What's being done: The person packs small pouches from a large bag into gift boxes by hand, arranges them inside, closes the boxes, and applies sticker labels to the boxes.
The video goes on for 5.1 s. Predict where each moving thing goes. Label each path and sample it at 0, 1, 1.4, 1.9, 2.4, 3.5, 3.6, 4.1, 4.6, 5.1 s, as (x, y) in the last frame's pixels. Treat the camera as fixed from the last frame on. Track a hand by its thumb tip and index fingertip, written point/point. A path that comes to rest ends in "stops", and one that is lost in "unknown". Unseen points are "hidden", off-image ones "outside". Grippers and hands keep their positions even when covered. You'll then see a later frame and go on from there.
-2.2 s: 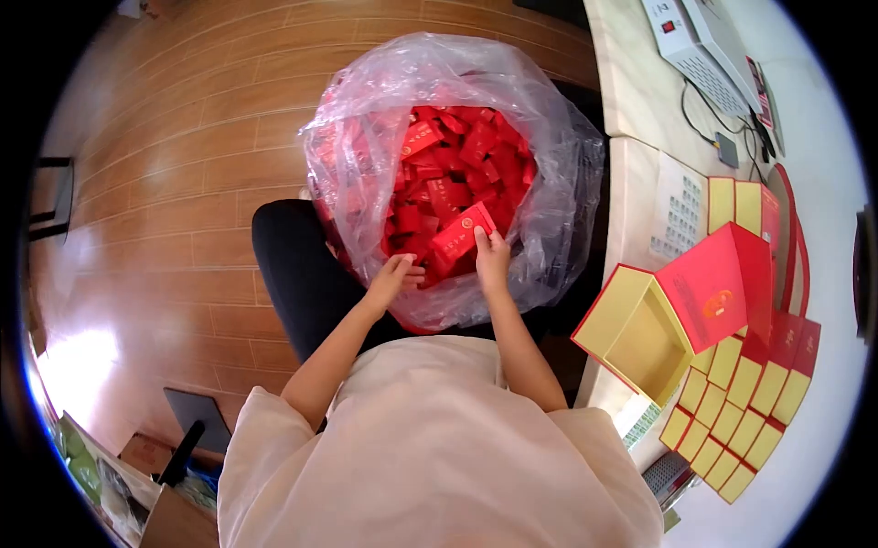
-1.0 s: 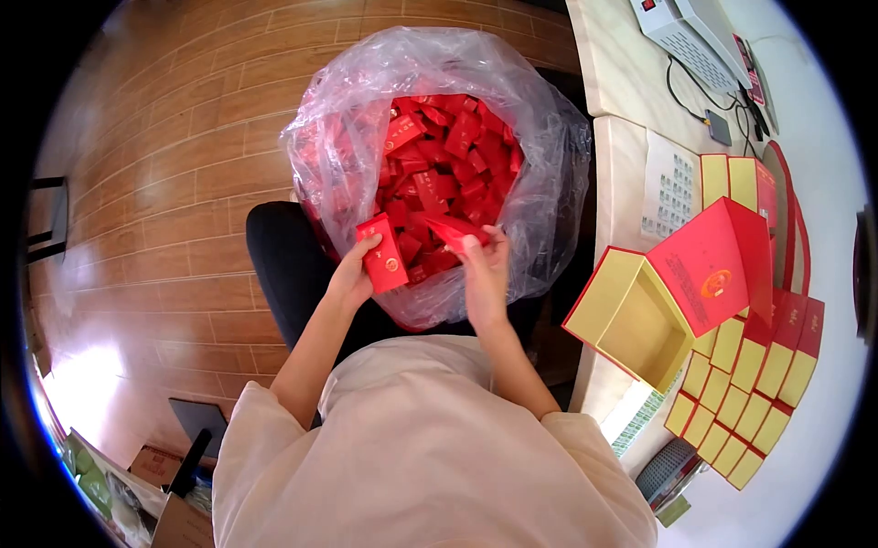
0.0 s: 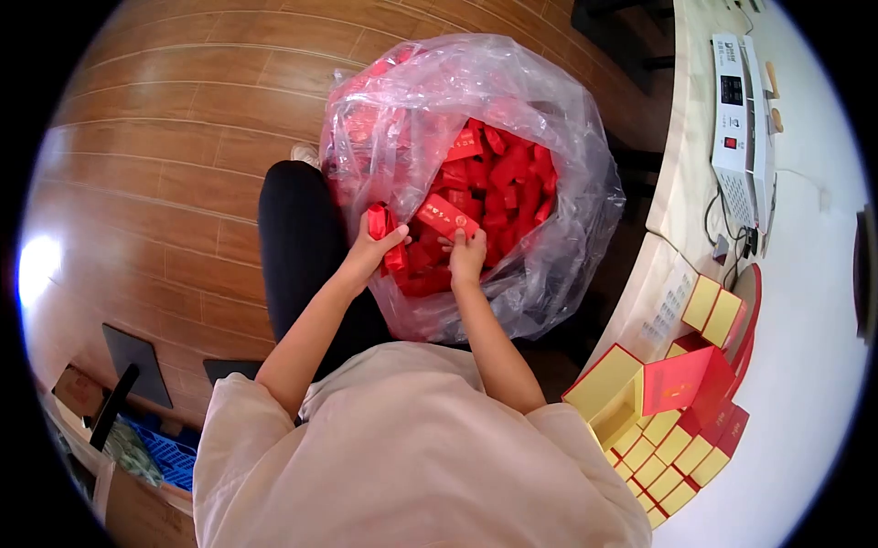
open red and gold gift box: (634, 395) (634, 395) (634, 395) (634, 395) (634, 395) (634, 395) (634, 395) (647, 407) (642, 398) (642, 398)
bunch of red pouches: (388, 238) (405, 227) (404, 228) (525, 351) (658, 431) (631, 412) (627, 409) (622, 403) stops
left hand: (406, 227)/(388, 210) (422, 228)/(391, 192) (413, 220)/(407, 205) (541, 381)/(535, 274) (653, 440)/(687, 397) (656, 399)/(658, 385) (652, 395)/(663, 384) (613, 426)/(630, 390) (556, 326)/(569, 293) (424, 165)/(400, 119)
right hand: (456, 228)/(459, 227) (455, 144)/(459, 151) (483, 231)/(480, 211) (543, 376)/(581, 361) (663, 432)/(681, 414) (647, 403)/(649, 387) (643, 399)/(646, 391) (642, 398)/(641, 381) (670, 432)/(675, 409) (543, 183)/(583, 185)

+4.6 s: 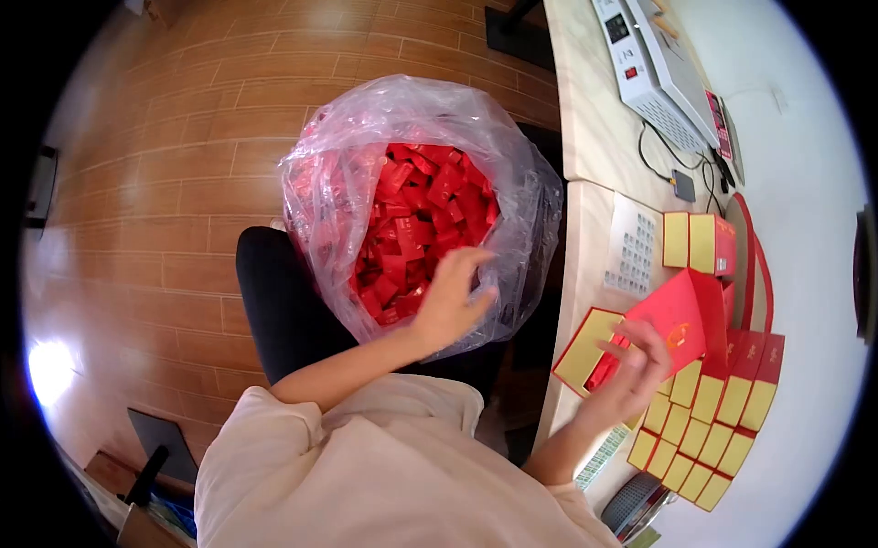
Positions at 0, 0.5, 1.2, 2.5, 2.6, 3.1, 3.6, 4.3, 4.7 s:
large clear plastic bag of red pouches: (423, 215) (412, 209) (360, 216) (396, 214) (390, 201) (401, 219) stops
left hand: (491, 292)/(488, 255) (356, 199)/(325, 166) (242, 194)/(255, 191) (281, 231)/(287, 227) (246, 178)/(251, 170) (275, 216)/(259, 206) (369, 259)/(352, 245) (357, 249)/(328, 230) (364, 244)/(374, 205)
right hand: (641, 351)/(642, 327) (473, 186)/(511, 175) (424, 195)/(410, 196) (567, 185)/(555, 175) (555, 154)/(555, 152) (435, 190)/(441, 159) (401, 255)/(406, 250) (389, 260)/(402, 220) (414, 244)/(419, 220)

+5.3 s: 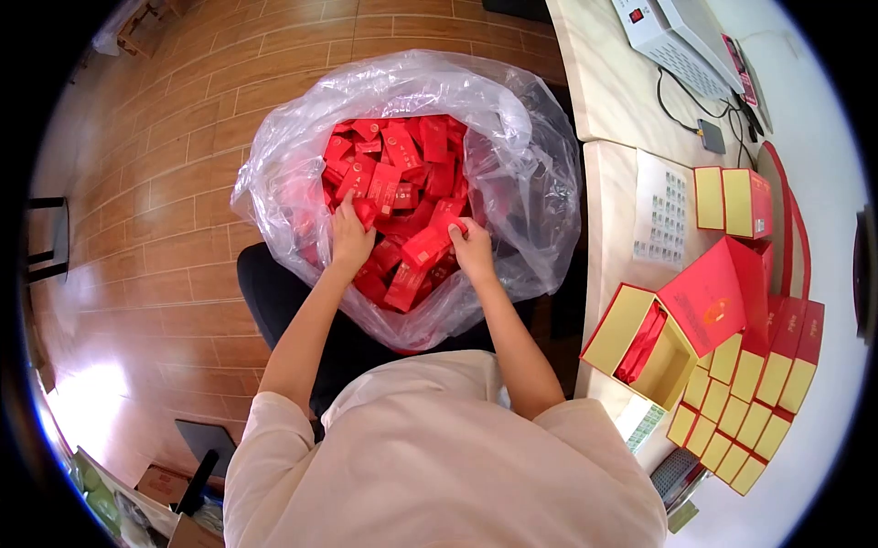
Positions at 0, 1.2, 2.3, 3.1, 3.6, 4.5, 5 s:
bunch of red pouches: (362, 212) (369, 281) (400, 304) (661, 397) (697, 381) (681, 369) (658, 359)
left hand: (376, 228)/(358, 189) (356, 264)/(372, 260) (412, 306)/(387, 266) (631, 395)/(657, 321) (700, 364)/(701, 331) (678, 341)/(693, 312) (627, 384)/(620, 315)
right hand: (448, 226)/(452, 224) (384, 287)/(382, 280) (417, 271)/(422, 242) (655, 389)/(681, 331) (708, 365)/(706, 339) (684, 352)/(685, 346) (682, 352)/(683, 341)

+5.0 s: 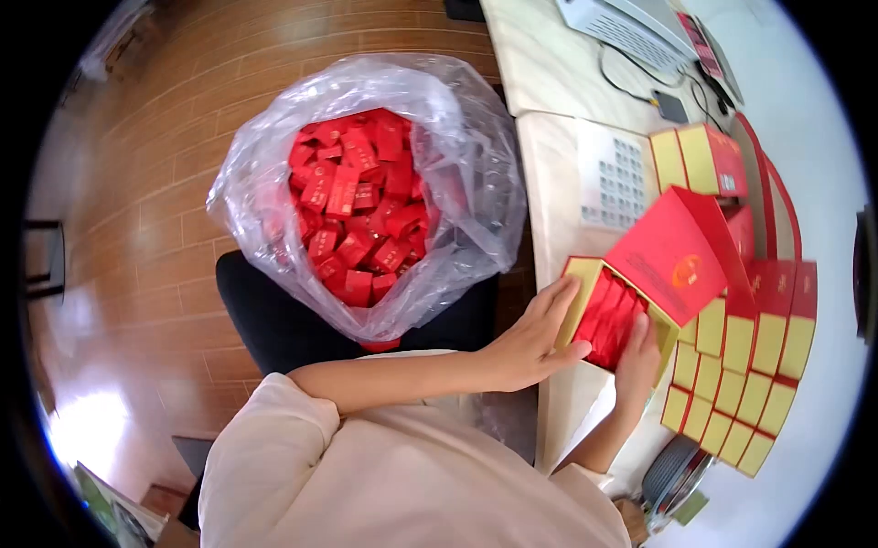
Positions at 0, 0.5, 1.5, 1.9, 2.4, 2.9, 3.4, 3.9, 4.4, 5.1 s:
bunch of red pouches: hidden hidden (340, 274) (340, 274) (330, 276) (310, 285) (324, 285) (301, 295) (299, 292) (385, 284)
left hand: (580, 350)/(566, 278) (342, 287)/(341, 276) (347, 286)/(333, 253) (345, 274)/(329, 255) (319, 259)/(326, 261) (304, 266)/(305, 262) (309, 263)/(319, 259) (275, 277)/(300, 269) (271, 274)/(298, 267) (405, 278)/(370, 204)
right hand: (649, 317)/(652, 308) (355, 271)/(358, 246) (317, 277)/(315, 250) (342, 241)/(344, 230) (350, 259)/(357, 242) (338, 263)/(343, 251) (354, 228)/(354, 229) (346, 279)/(357, 262) (351, 286)/(352, 271) (407, 249)/(416, 225)

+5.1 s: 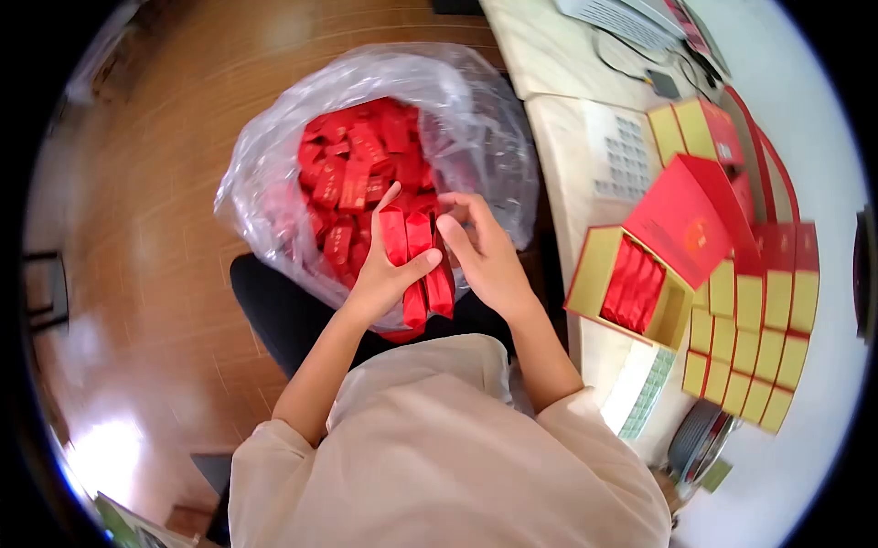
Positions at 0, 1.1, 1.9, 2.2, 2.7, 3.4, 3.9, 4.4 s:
bunch of red pouches: (417, 266) (681, 323) (655, 307) (651, 300) (658, 300) (666, 300) stops
bunch of red pouches: hidden hidden hidden hidden hidden (362, 238) (350, 269) (347, 267)
left hand: (443, 254)/(398, 187) (696, 301)/(688, 281) (636, 276)/(634, 227) (622, 325)/(606, 247) (441, 252)/(440, 237) (344, 254)/(349, 251) stops
right hand: (442, 226)/(447, 203) (697, 299)/(689, 284) (681, 291)/(675, 291) (662, 278)/(666, 277) (584, 255)/(602, 236) (362, 229)/(367, 228) (395, 263)/(395, 229) (347, 279)/(348, 249)

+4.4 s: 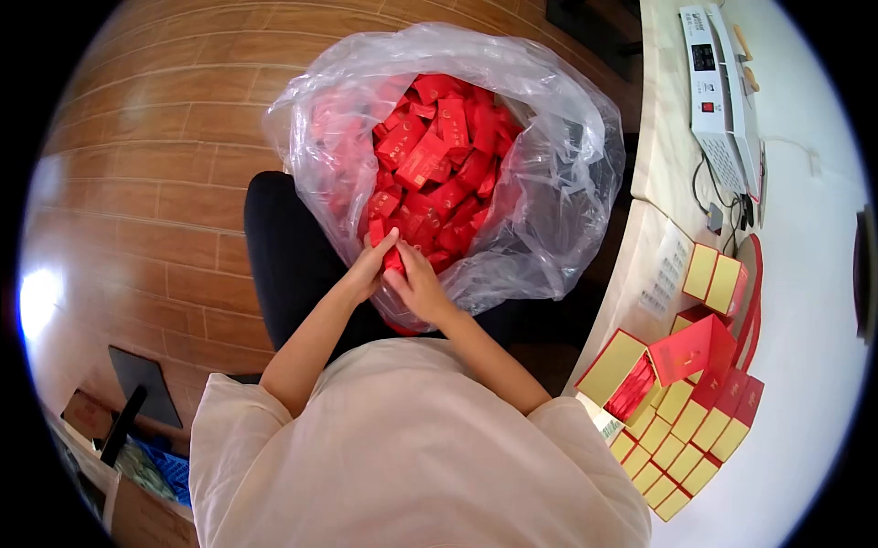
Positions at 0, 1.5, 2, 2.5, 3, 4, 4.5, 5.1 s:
bunch of red pouches: (387, 248) (388, 241) (424, 279) (418, 331) (650, 443) (646, 419) (638, 418) (630, 404)
left hand: (394, 229)/(386, 228) (406, 234)/(377, 212) (444, 283)/(413, 232) (429, 323)/(411, 283) (646, 450)/(676, 401) (666, 407)/(665, 391) (656, 405)/(659, 393) (673, 399)/(678, 392)
right hand: (389, 267)/(400, 233) (425, 209)/(436, 209) (451, 256)/(447, 247) (436, 314)/(433, 287) (665, 443)/(684, 415) (673, 412)/(665, 400) (666, 403)/(661, 399) (650, 404)/(660, 402)

